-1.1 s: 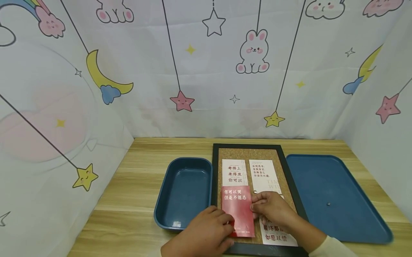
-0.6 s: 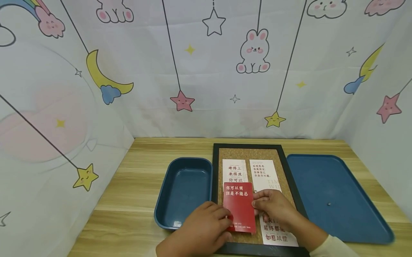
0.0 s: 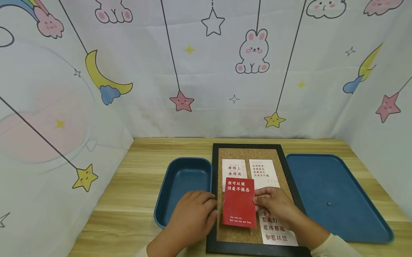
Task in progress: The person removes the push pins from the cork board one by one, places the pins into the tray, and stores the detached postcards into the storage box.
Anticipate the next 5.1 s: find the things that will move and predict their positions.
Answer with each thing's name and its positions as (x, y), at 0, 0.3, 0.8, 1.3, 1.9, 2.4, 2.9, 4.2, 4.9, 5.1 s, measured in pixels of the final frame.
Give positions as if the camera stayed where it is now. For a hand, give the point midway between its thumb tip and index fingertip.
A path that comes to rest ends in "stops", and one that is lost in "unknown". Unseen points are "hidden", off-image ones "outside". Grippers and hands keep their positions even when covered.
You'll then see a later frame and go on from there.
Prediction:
red postcard: (239, 203) (239, 203) (239, 202) (236, 200) (234, 198) (234, 199) (233, 199) (232, 200) (229, 199) (228, 198)
left hand: (214, 206) (206, 199) (195, 195) (188, 192) (180, 190) (171, 187) (163, 186) (158, 189) stops
right hand: (249, 195) (249, 195) (249, 194) (246, 192) (244, 190) (244, 191) (243, 191) (242, 192) (239, 191) (239, 191)

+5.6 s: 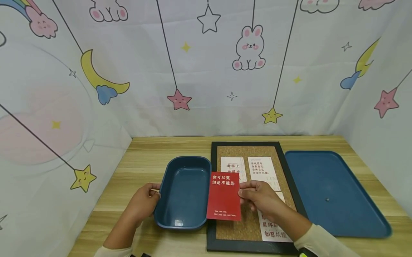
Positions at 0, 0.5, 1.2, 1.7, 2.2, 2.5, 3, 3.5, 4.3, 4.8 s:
red postcard: (224, 196) (220, 196) (216, 196) (213, 197) (209, 197) (207, 197) (203, 197) (201, 198) (199, 198) (190, 204)
right hand: (235, 189) (231, 188) (226, 189) (223, 189) (220, 189) (218, 189) (215, 189) (212, 189) (210, 190) (208, 192)

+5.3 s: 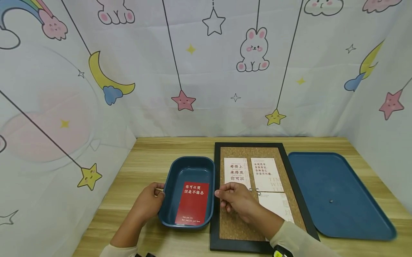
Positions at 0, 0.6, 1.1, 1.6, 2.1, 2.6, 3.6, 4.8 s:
left hand: (162, 189) (162, 188) (162, 188) (161, 185) (173, 182) (198, 195) (232, 225) (249, 237)
right hand: (213, 191) (218, 191) (225, 188) (232, 187) (238, 186) (246, 186) (256, 188) (257, 191)

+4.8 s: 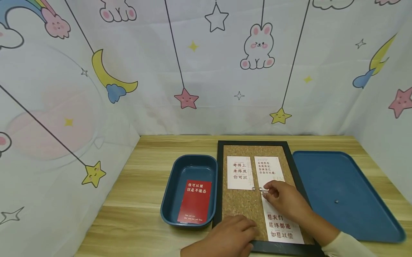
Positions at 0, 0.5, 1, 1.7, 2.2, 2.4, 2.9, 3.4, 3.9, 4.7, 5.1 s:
left hand: (252, 237) (258, 241) (261, 243) stops

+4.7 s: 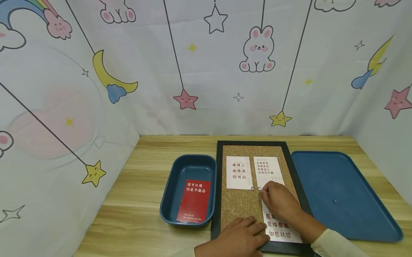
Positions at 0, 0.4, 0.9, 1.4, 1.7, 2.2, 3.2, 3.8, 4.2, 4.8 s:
small metal push pin: (261, 191) (262, 189) (263, 189) (265, 191) (269, 190) (275, 190) (286, 190) (294, 190) (298, 191) (302, 191)
right hand: (259, 191) (260, 191) (259, 191) (261, 192) (264, 192) (270, 191) (282, 191) (288, 191) (292, 193) (297, 194)

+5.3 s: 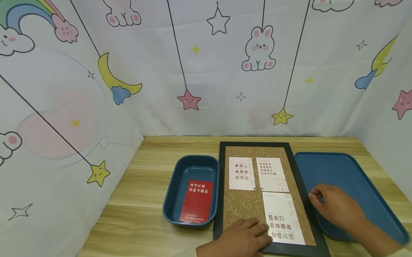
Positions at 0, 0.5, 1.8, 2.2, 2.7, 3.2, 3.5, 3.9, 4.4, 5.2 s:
small metal push pin: (310, 193) (314, 194) (317, 204) hidden hidden hidden hidden hidden hidden hidden
right hand: (305, 196) (308, 196) (314, 200) (308, 198) (293, 198) (284, 196) (284, 197) (284, 196) (284, 195) (287, 192)

